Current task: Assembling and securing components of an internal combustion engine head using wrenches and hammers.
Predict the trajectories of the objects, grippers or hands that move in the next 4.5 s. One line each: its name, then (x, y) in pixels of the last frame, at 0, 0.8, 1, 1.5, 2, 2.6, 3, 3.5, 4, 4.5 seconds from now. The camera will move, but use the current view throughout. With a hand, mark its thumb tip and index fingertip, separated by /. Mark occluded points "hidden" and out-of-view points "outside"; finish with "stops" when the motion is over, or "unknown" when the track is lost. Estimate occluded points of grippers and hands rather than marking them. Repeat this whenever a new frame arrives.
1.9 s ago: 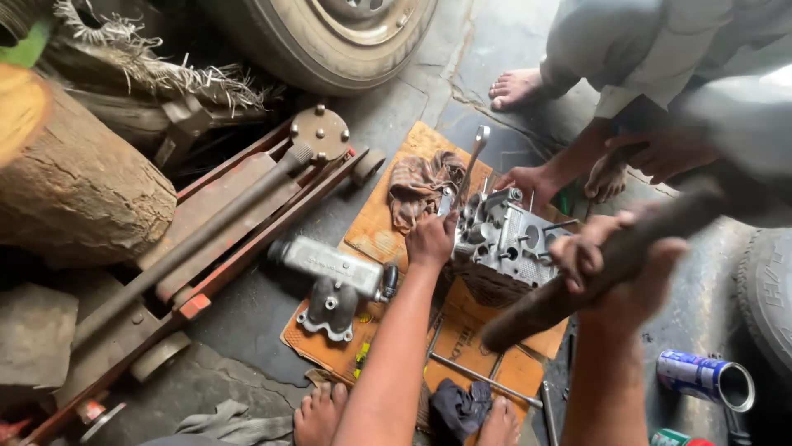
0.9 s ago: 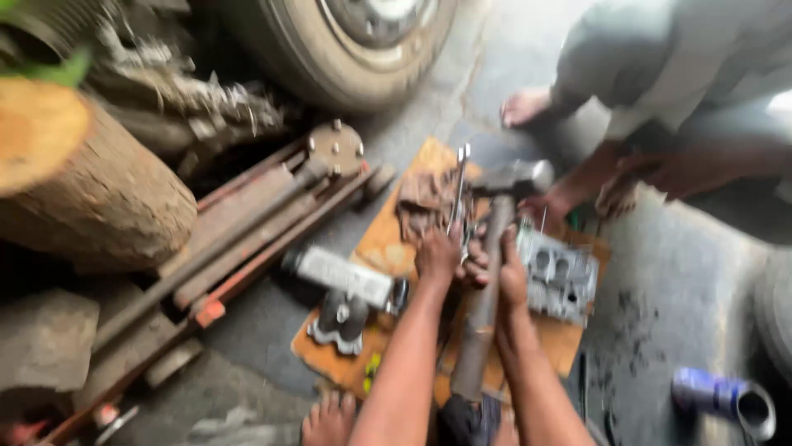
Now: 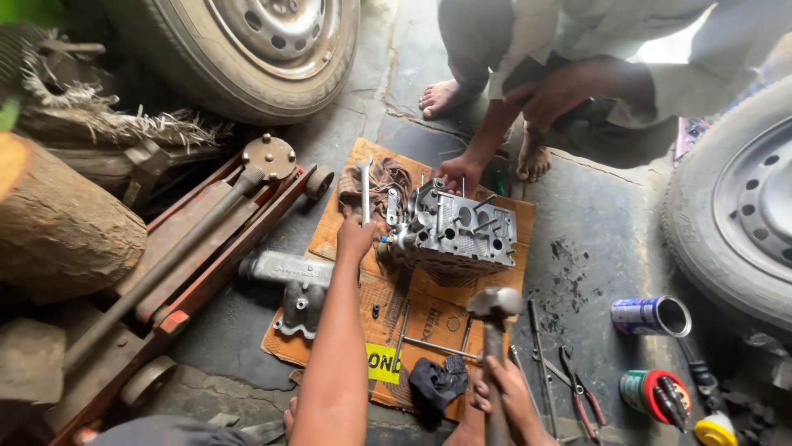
silver combination wrench: (366, 206) (392, 351) (396, 357) (394, 365) stops
small sledge hammer: (495, 359) (448, 376) (458, 393) (450, 386) stops
left hand: (373, 221)/(370, 226) (378, 373)/(372, 363) (387, 375)/(368, 370) (385, 252)/(381, 253) (387, 233)/(388, 227) (390, 235)/(390, 232) (391, 242)/(390, 236) (392, 236)/(389, 242) (395, 245)/(392, 234) (392, 235)/(385, 241)
right hand: (497, 358)/(478, 361) (426, 356)/(445, 345) (436, 374)/(457, 356) (553, 365)/(539, 345) outside/(522, 419) outside/(515, 422) outside/(517, 420) outside/(515, 421) outside/(521, 419) outside/(522, 417)

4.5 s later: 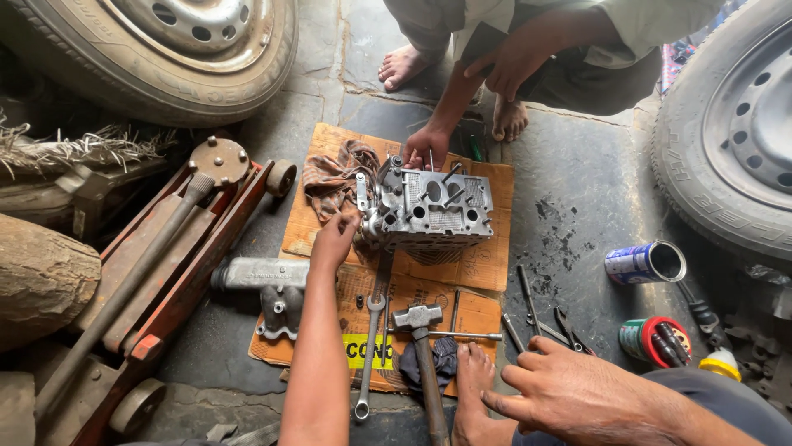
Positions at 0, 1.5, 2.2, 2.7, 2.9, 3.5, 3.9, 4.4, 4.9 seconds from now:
right hand: (531, 418)/(492, 393) (532, 412)/(499, 380) (531, 408)/(500, 377) (531, 405)/(498, 373) (530, 404)/(496, 371) (531, 394)/(497, 366) (737, 263)/(745, 229) (551, 407)/(513, 364) (555, 377)/(524, 332)

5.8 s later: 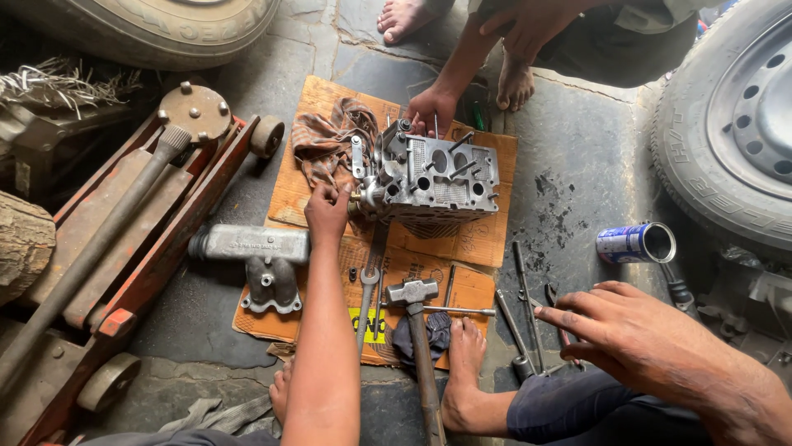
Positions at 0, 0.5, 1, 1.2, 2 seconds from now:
brass sensor with blue tip: (353, 197) (352, 198) (333, 187) (338, 181) (427, 256)
left hand: (347, 184)/(337, 209) (345, 185)/(344, 197) (316, 184)/(325, 183) (318, 179)/(330, 177) (423, 258)/(425, 246)
right hand: (571, 361)/(539, 313) (572, 362)/(540, 314) (586, 364)/(554, 315) (586, 371)/(552, 315) outside/(786, 374)

